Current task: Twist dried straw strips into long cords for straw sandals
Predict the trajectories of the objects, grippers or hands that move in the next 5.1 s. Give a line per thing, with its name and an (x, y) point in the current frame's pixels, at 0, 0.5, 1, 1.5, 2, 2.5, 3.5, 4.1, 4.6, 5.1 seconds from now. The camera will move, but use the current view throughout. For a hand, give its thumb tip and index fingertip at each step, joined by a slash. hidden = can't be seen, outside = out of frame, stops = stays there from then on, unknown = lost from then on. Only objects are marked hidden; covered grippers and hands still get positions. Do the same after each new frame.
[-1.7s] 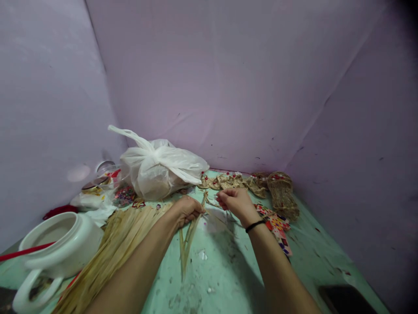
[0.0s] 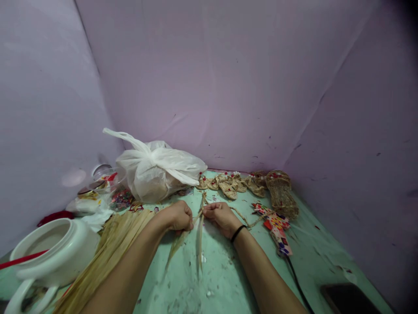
short dried straw strip: (176, 246) (166, 236) (182, 235) (199, 234) (216, 233) hidden hidden hidden hidden hidden
thin dried straw strip: hidden hidden hidden hidden hidden hidden hidden hidden (166, 241) (183, 237)
left hand: (188, 227)/(189, 229) (180, 202)/(181, 203) (202, 213)/(201, 217) (205, 220)/(205, 226) (199, 208)/(202, 211) (204, 218)/(203, 218) (200, 216)/(199, 215) (197, 219)/(197, 222) (178, 207)/(178, 206) (193, 214)/(195, 216)

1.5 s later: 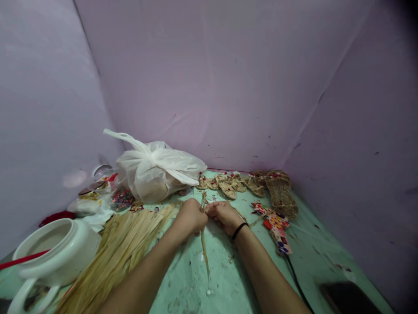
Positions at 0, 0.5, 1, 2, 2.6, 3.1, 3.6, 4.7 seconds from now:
short dried straw strip: (199, 234) (216, 233) hidden hidden hidden hidden hidden hidden
thin dried straw strip: hidden hidden hidden hidden hidden (166, 241) (184, 237) (196, 247)
left hand: (205, 220)/(205, 226) (199, 207)/(202, 211) (204, 217)/(203, 218) (200, 215)/(199, 215) (197, 218)/(198, 222) (178, 207)/(179, 206) (193, 214)/(195, 216) (203, 215)/(204, 219)

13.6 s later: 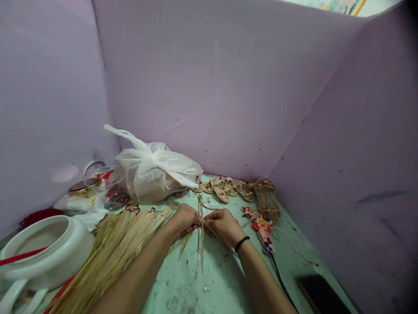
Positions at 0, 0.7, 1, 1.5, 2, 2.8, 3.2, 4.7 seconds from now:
braided straw cord: (201, 216) (202, 216) (201, 216) (199, 213) (202, 209) (202, 208) (202, 204) (203, 213)
long dried straw strip: (216, 235) (225, 246) (222, 244) (221, 260) (186, 261) (173, 287) (165, 303) (181, 258)

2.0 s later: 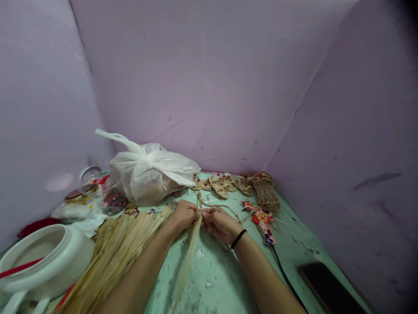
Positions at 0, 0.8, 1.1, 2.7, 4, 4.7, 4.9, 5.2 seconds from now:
braided straw cord: (200, 207) (200, 205) (201, 202) (201, 210) (200, 205) (202, 215) stops
long dried straw strip: (187, 259) (175, 286) (168, 302) (182, 257) (195, 274) (237, 267) (236, 263) (222, 266)
right hand: (201, 216)/(204, 215) (209, 224)/(211, 222) (207, 225)/(208, 225) (203, 221)/(200, 224) (205, 225)/(207, 226) stops

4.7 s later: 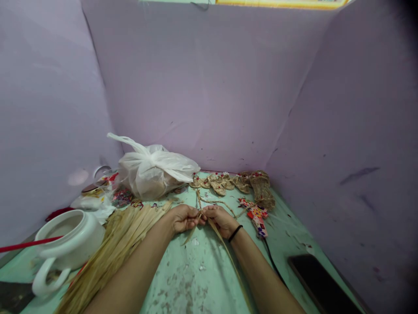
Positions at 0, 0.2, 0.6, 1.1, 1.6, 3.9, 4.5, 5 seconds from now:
long dried straw strip: (229, 255) (228, 251) (215, 254) hidden hidden hidden hidden hidden
tapered dried straw strip: hidden hidden hidden hidden hidden (145, 240) (145, 241) (180, 243)
left hand: (199, 214)/(204, 217) (200, 214)/(203, 218) (202, 215)/(201, 220) (199, 219)/(197, 220) (197, 215)/(193, 216) unknown

